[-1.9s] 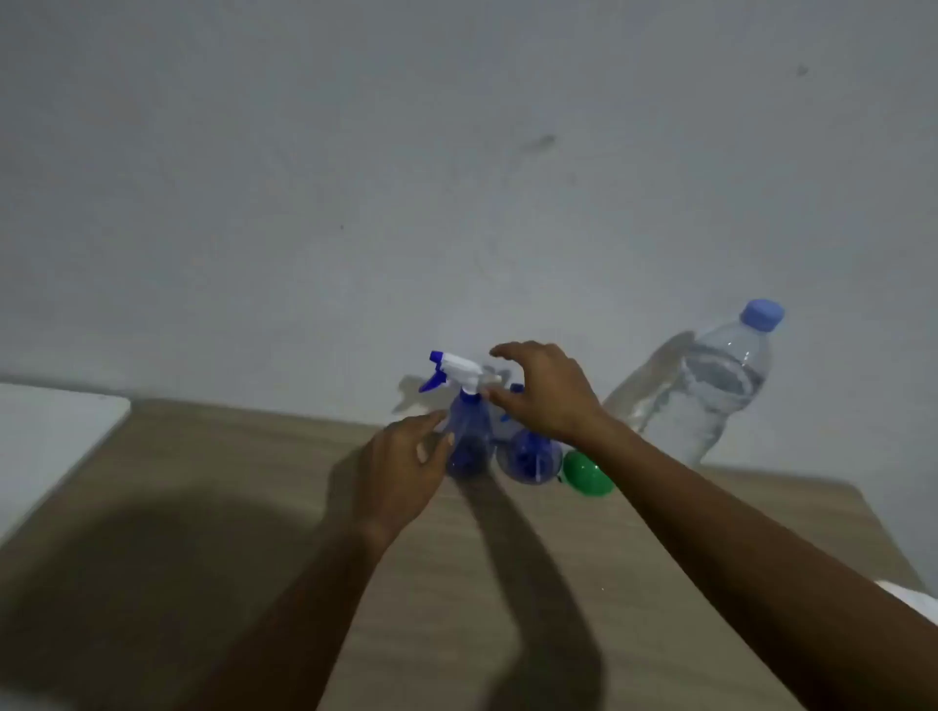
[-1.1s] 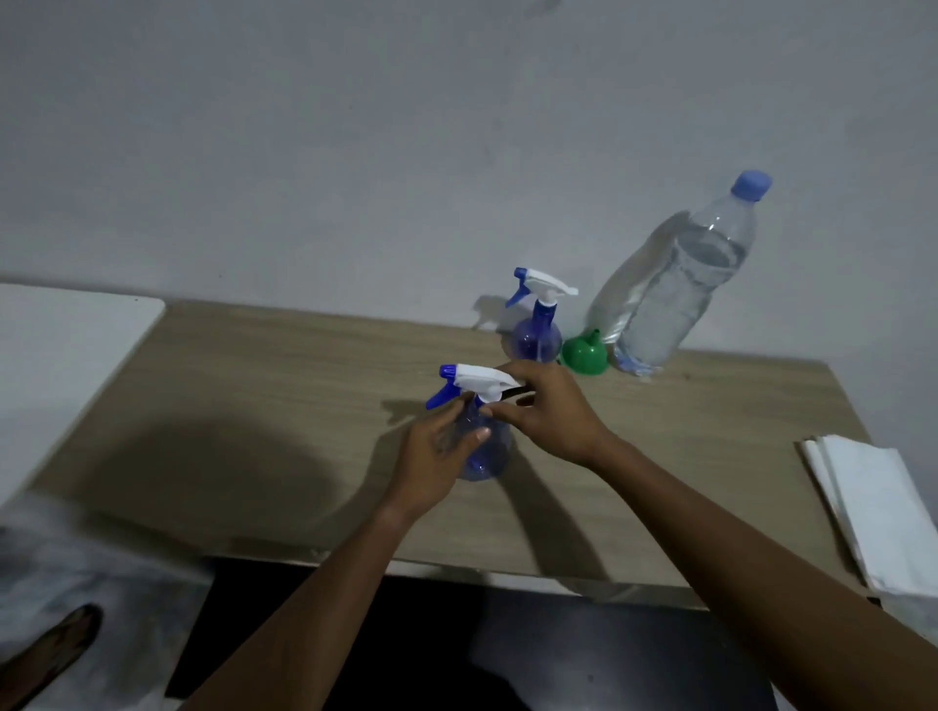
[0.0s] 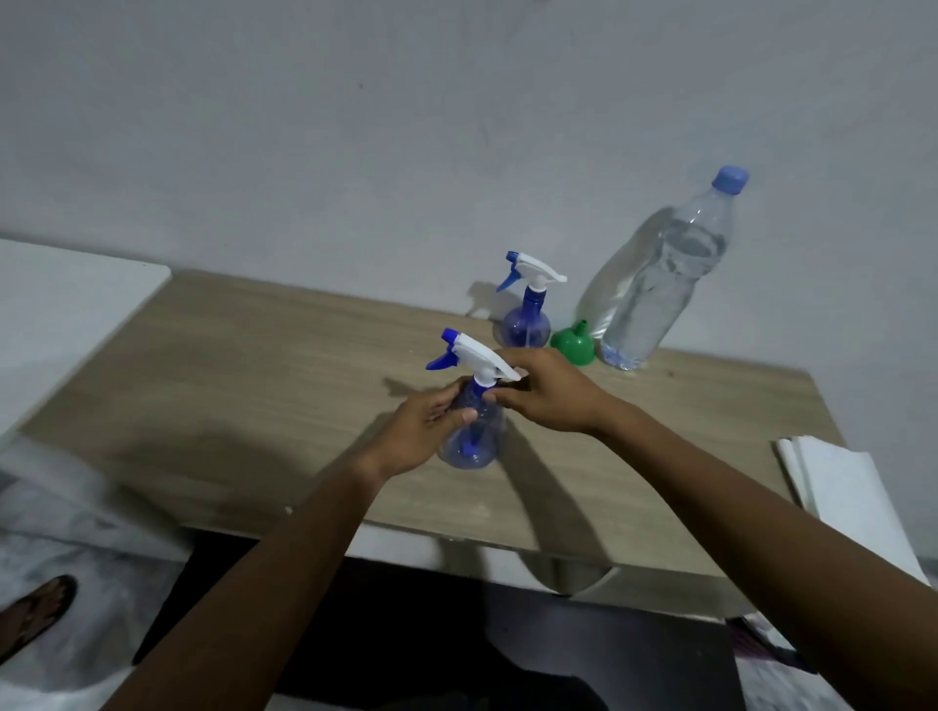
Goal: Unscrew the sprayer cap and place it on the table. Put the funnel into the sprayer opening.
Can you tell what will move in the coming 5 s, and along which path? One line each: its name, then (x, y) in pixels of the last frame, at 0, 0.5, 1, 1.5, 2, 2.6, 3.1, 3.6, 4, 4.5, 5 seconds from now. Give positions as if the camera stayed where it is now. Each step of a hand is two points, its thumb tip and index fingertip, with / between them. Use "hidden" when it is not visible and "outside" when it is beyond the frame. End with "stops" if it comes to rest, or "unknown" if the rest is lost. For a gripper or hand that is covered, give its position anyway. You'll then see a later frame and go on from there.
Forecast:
white and blue trigger sprayer cap: (479, 358) (477, 356) (477, 364) (474, 361) (484, 340) (523, 186) (485, 359) (478, 377) stops
green plastic funnel: (573, 344) (573, 344) (573, 344) (573, 344) (573, 344) (573, 344) (573, 344) (573, 344) (565, 339) (559, 364) (565, 342)
left hand: (465, 416)/(472, 381) (465, 416)/(476, 382) (465, 413)/(475, 396) (465, 417)/(471, 385) (469, 415)/(478, 381) (492, 418)/(479, 370) (480, 424)/(483, 380) (479, 427)/(477, 383) (486, 424)/(493, 386) stops
right hand: (484, 396)/(478, 380) (482, 390)/(476, 373) (471, 391)/(487, 375) (467, 391)/(485, 367) (486, 379)/(490, 364) (539, 228)/(551, 214) (493, 373)/(499, 360) (494, 393)/(500, 381) (567, 328)/(592, 312) (569, 355)/(577, 343) (554, 371)/(574, 371)

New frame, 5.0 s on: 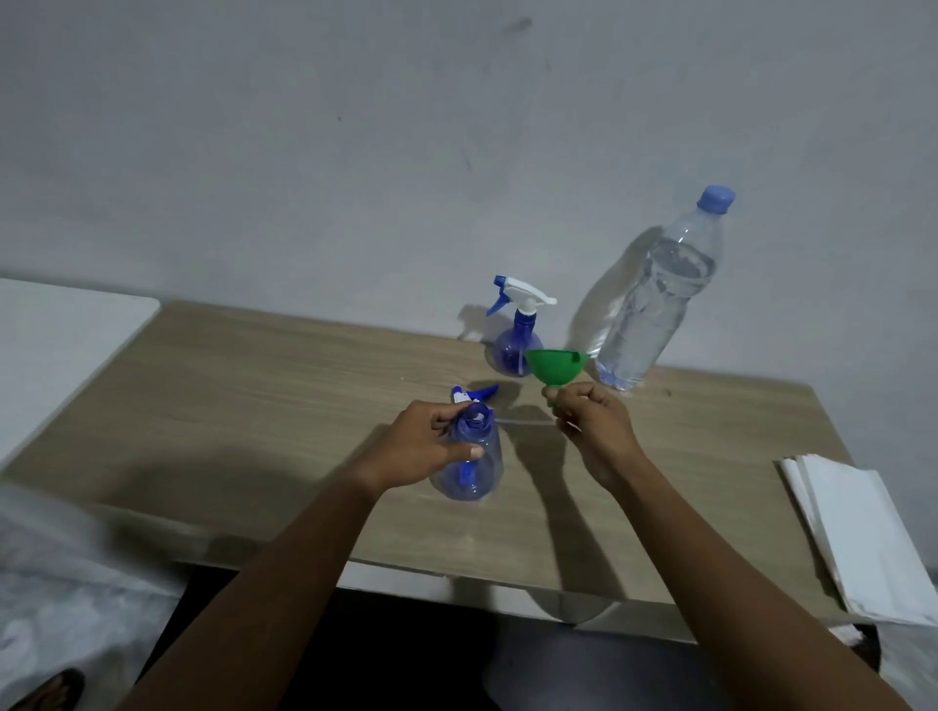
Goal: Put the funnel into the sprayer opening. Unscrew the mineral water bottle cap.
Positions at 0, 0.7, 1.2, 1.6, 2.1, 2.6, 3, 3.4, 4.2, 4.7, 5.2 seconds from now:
green plastic funnel: (555, 368) (486, 374) (488, 392) (479, 396) stops
clear mineral water bottle: (661, 298) (661, 298) (661, 298) (661, 298) (661, 298) (661, 298) (661, 298) (661, 298) (668, 426) (609, 411) (610, 409)
light blue bottle cap: (715, 199) (715, 199) (715, 199) (715, 199) (715, 199) (715, 199) (715, 199) (715, 199) (747, 303) (689, 296) (684, 299)
left hand: (480, 453)/(485, 416) (475, 453)/(481, 419) (484, 449)/(483, 422) (486, 451)/(481, 424) (481, 455)/(479, 423) (488, 470)/(453, 406) (589, 491)/(572, 477) (690, 319)/(647, 282) (736, 385)/(713, 338) (665, 368)/(652, 315) (675, 367)/(654, 313)
right hand: (545, 398)/(565, 398) (481, 412)/(475, 394) (479, 429)/(480, 407) (476, 446)/(485, 381) (472, 436)/(481, 383) (513, 450)/(529, 383) (614, 397)/(625, 365) (698, 204)/(716, 173) (711, 320)/(738, 301) (646, 304)/(661, 297) (660, 314)/(643, 303)

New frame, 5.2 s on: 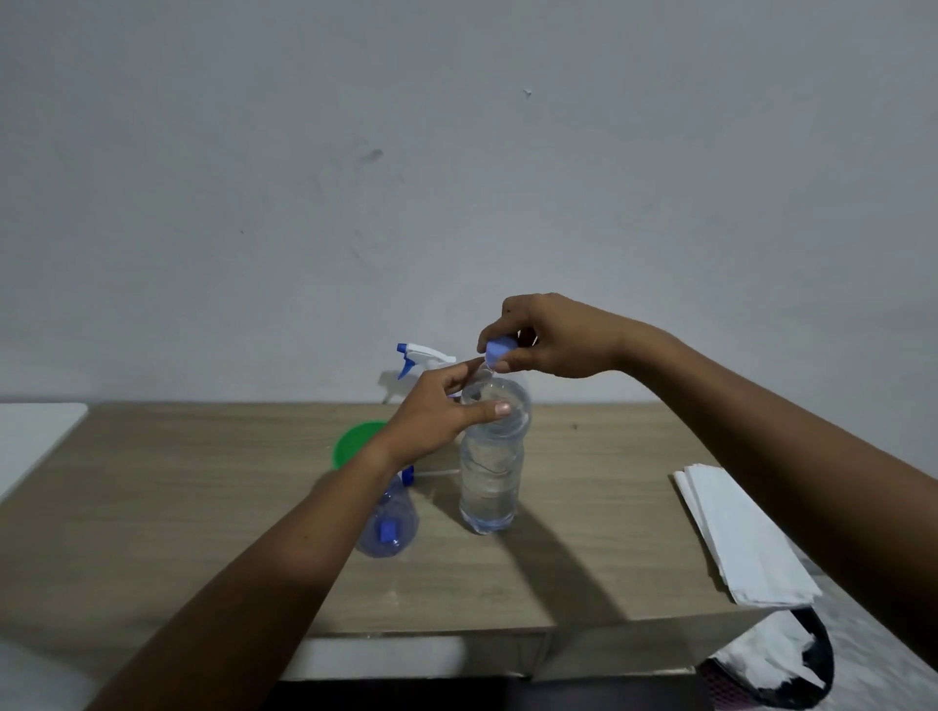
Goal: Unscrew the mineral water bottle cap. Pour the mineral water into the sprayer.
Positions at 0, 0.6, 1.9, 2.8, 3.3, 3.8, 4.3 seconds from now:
clear mineral water bottle: (492, 447) (494, 446) (492, 445) (492, 439) (484, 439) (487, 445) (512, 467)
light blue bottle cap: (500, 350) (499, 351) (524, 324) (547, 533) stops
left hand: (512, 404)/(501, 362) (515, 404)/(499, 367) (510, 406)/(496, 363) (506, 413)/(481, 358) (323, 502)/(320, 458) (393, 517)/(384, 484) (388, 513)/(385, 483)
right hand: (492, 363)/(483, 356) (496, 362)/(481, 349) (523, 339)/(518, 317) (484, 482)/(520, 395) (450, 455)/(499, 393) (443, 455)/(500, 407) (467, 475)/(483, 408)

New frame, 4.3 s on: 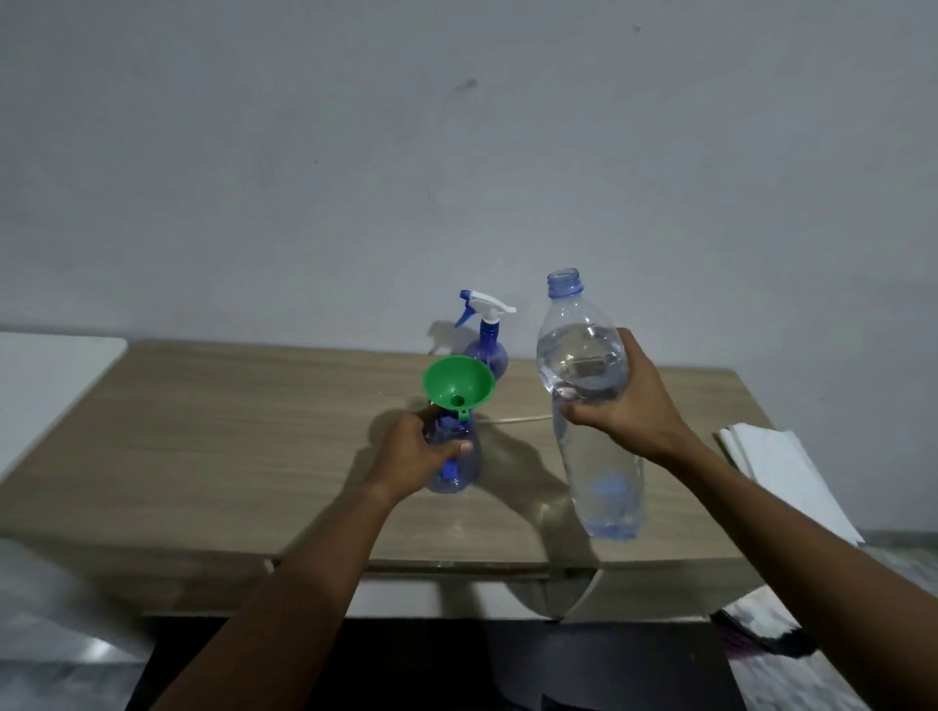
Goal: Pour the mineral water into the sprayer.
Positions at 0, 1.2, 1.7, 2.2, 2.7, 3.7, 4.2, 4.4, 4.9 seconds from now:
clear mineral water bottle: (591, 409) (614, 451) (622, 448) (621, 446) (625, 447) (572, 399) (566, 368) stops
right hand: (565, 408)/(583, 345) (569, 448)/(532, 396) (570, 442)/(524, 395) (572, 435)/(536, 402) (571, 439)/(535, 400) (550, 403)/(552, 341) (541, 370)/(583, 322) (539, 369)/(585, 324) (536, 379)/(586, 331)

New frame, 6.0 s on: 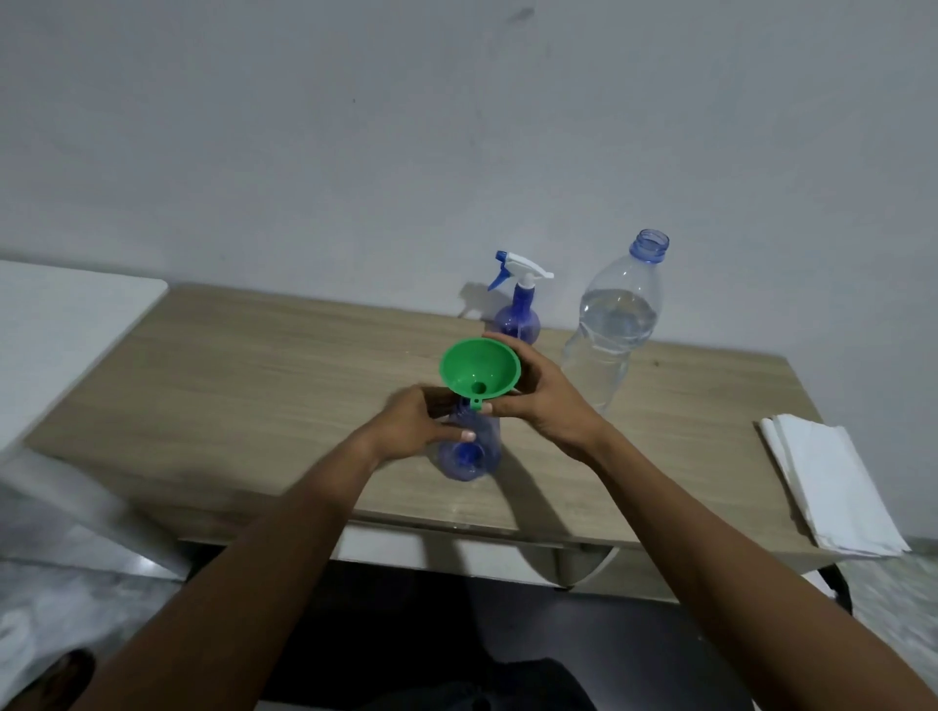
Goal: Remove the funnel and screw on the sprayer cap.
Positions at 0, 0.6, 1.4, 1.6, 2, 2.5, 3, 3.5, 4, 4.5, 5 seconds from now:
translucent blue spray bottle: (469, 444) (437, 410) stops
white and blue trigger sprayer cap: (465, 366) (465, 366) (465, 366) (465, 366) (467, 366) (458, 270) (454, 191) (417, 318) (427, 318) (422, 328) (425, 326)
green plastic funnel: (481, 369) (507, 420) (504, 427) (501, 439) stops
left hand: (471, 443)/(470, 404) (437, 413)/(435, 366) (438, 414)/(435, 368) (436, 415)/(435, 369) (438, 413)/(433, 369) (439, 411)/(434, 365) (439, 411)/(438, 369) (435, 411)/(438, 381) (436, 410)/(442, 370) stops
right hand: (482, 414)/(483, 346) (496, 446)/(514, 402) (476, 446)/(507, 382) (485, 380)/(493, 354) (475, 398)/(479, 383) (475, 306)/(468, 303) (486, 244)/(465, 231) (445, 355)/(432, 348) (433, 363)/(438, 350) (442, 364)/(435, 348) (442, 365)/(441, 353)

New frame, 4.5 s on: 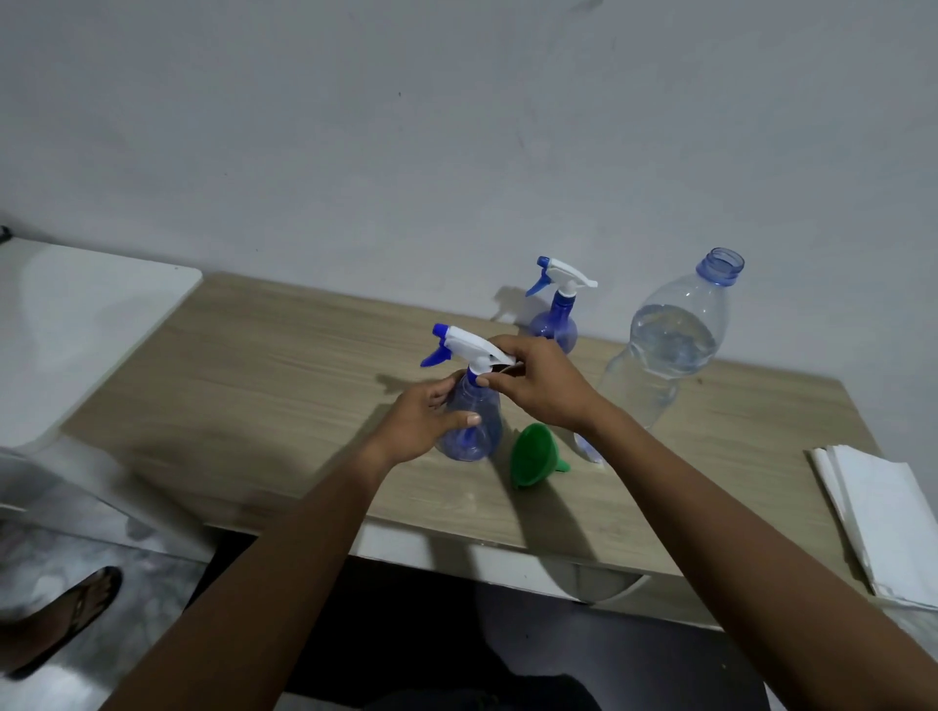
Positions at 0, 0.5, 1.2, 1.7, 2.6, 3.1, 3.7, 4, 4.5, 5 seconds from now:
white and blue trigger sprayer cap: (471, 349) (472, 346) (486, 345) stops
right hand: (480, 377)/(474, 360) (479, 378)/(478, 365) (473, 392)/(493, 372) (484, 374)/(469, 364) (484, 386)/(483, 365) (484, 377)/(473, 368) (486, 391)/(486, 366) (494, 378)/(477, 359) (475, 392)/(490, 372) (490, 381)/(474, 366)

